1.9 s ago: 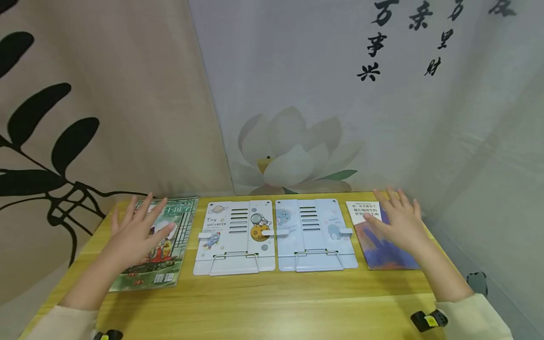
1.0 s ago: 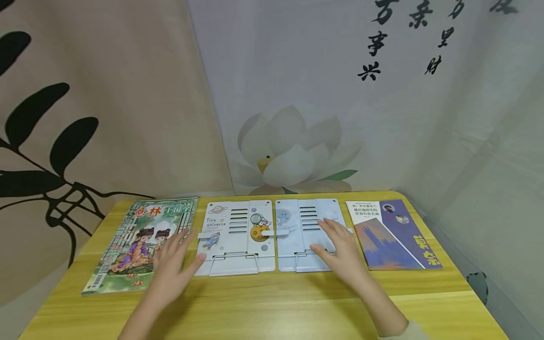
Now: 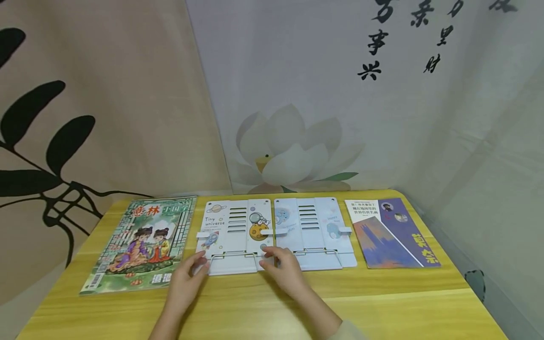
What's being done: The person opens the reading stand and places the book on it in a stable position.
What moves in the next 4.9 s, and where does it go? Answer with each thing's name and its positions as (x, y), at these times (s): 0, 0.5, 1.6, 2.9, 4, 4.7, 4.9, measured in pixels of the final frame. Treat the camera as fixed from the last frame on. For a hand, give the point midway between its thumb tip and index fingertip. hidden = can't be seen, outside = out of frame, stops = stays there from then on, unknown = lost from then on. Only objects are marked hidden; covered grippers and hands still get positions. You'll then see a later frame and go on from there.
left hand: (202, 257) (207, 260) (206, 262) (194, 218) (196, 212) (189, 207) (187, 207)
right hand: (255, 256) (249, 258) (246, 261) (263, 214) (261, 211) stops

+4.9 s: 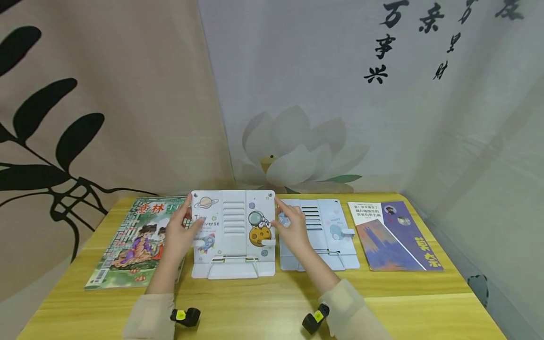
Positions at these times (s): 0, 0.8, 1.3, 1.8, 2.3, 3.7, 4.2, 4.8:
white reading stand with space cartoons: (234, 231) (232, 233) (224, 233) (217, 233) (211, 233) (218, 235) (227, 235) (229, 235)
left hand: (192, 205) (193, 201) (197, 190) (205, 188) (205, 201) (216, 202) (237, 204) (241, 202)
right hand: (268, 209) (267, 218) (252, 233) (222, 247) (210, 252) (243, 251) (245, 250) (246, 246)

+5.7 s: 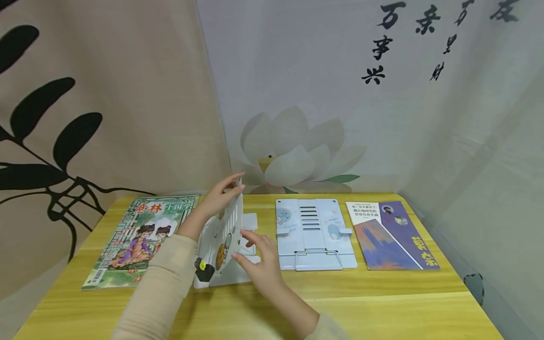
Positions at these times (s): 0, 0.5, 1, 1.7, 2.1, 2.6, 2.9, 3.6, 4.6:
white reading stand with space cartoons: (228, 234) (229, 238) (228, 238) (228, 232) (231, 223) stops
left hand: (239, 180) (223, 183) (205, 189) (191, 196) (192, 191) (193, 187) (183, 192) (123, 226) (106, 242)
right hand: (231, 244) (248, 240) (261, 223) (263, 200) (262, 190) (263, 187) (263, 190) (208, 246) (172, 261)

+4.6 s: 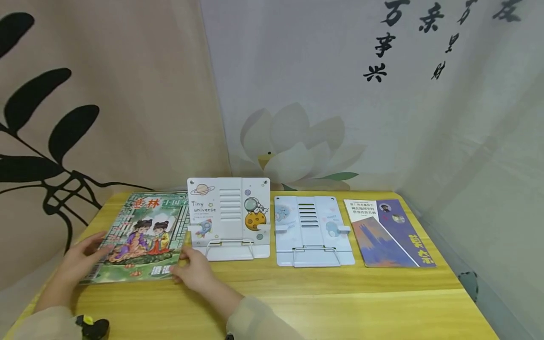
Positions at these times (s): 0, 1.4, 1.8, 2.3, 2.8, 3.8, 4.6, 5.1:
green illustrated magazine: (141, 236) (127, 240) (123, 238) (121, 235) (124, 220) (191, 178) (220, 163) (226, 172)
left hand: (103, 237) (81, 247) (75, 251) (71, 248) (68, 236) (142, 187) (179, 165) (186, 173)
right hand: (170, 257) (169, 259) (164, 260) (160, 257) (168, 243) (231, 189) (254, 170) (257, 178)

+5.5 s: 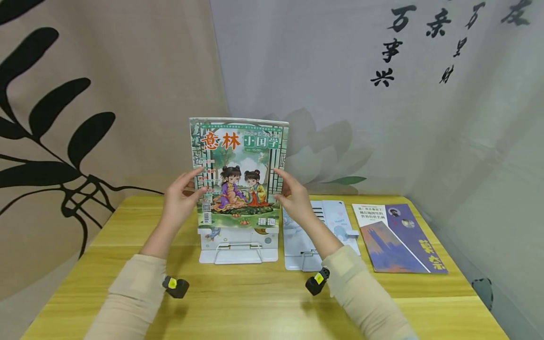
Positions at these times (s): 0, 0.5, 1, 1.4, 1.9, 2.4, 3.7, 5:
green illustrated magazine: (239, 177) (236, 191) (237, 202) stops
left hand: (201, 178) (199, 190) (201, 202) (201, 203) (197, 195) (235, 208) (298, 256) (302, 258)
right hand: (268, 183) (266, 192) (267, 204) (266, 206) (279, 205) (311, 214) (338, 255) (339, 259)

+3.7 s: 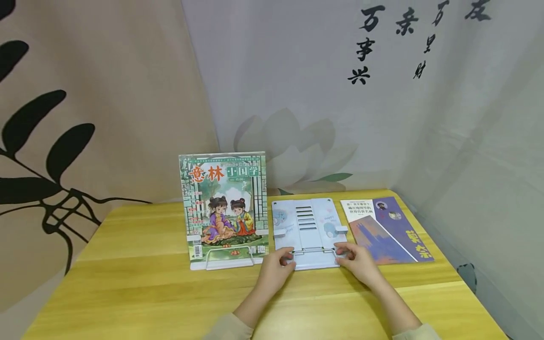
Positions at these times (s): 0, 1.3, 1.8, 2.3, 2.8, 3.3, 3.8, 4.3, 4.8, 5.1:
light blue reading stand: (309, 231) (310, 233) (310, 232) (310, 232) (310, 233) (310, 231) (312, 228) (314, 225) (315, 222) (317, 222)
left hand: (289, 255) (293, 258) (291, 240) (290, 214) (285, 219) (282, 221) (284, 218) (285, 212) (285, 207) (287, 202)
right hand: (329, 252) (330, 256) (335, 241) (336, 220) (330, 219) (327, 222) (330, 218) (333, 211) (342, 207) (344, 206)

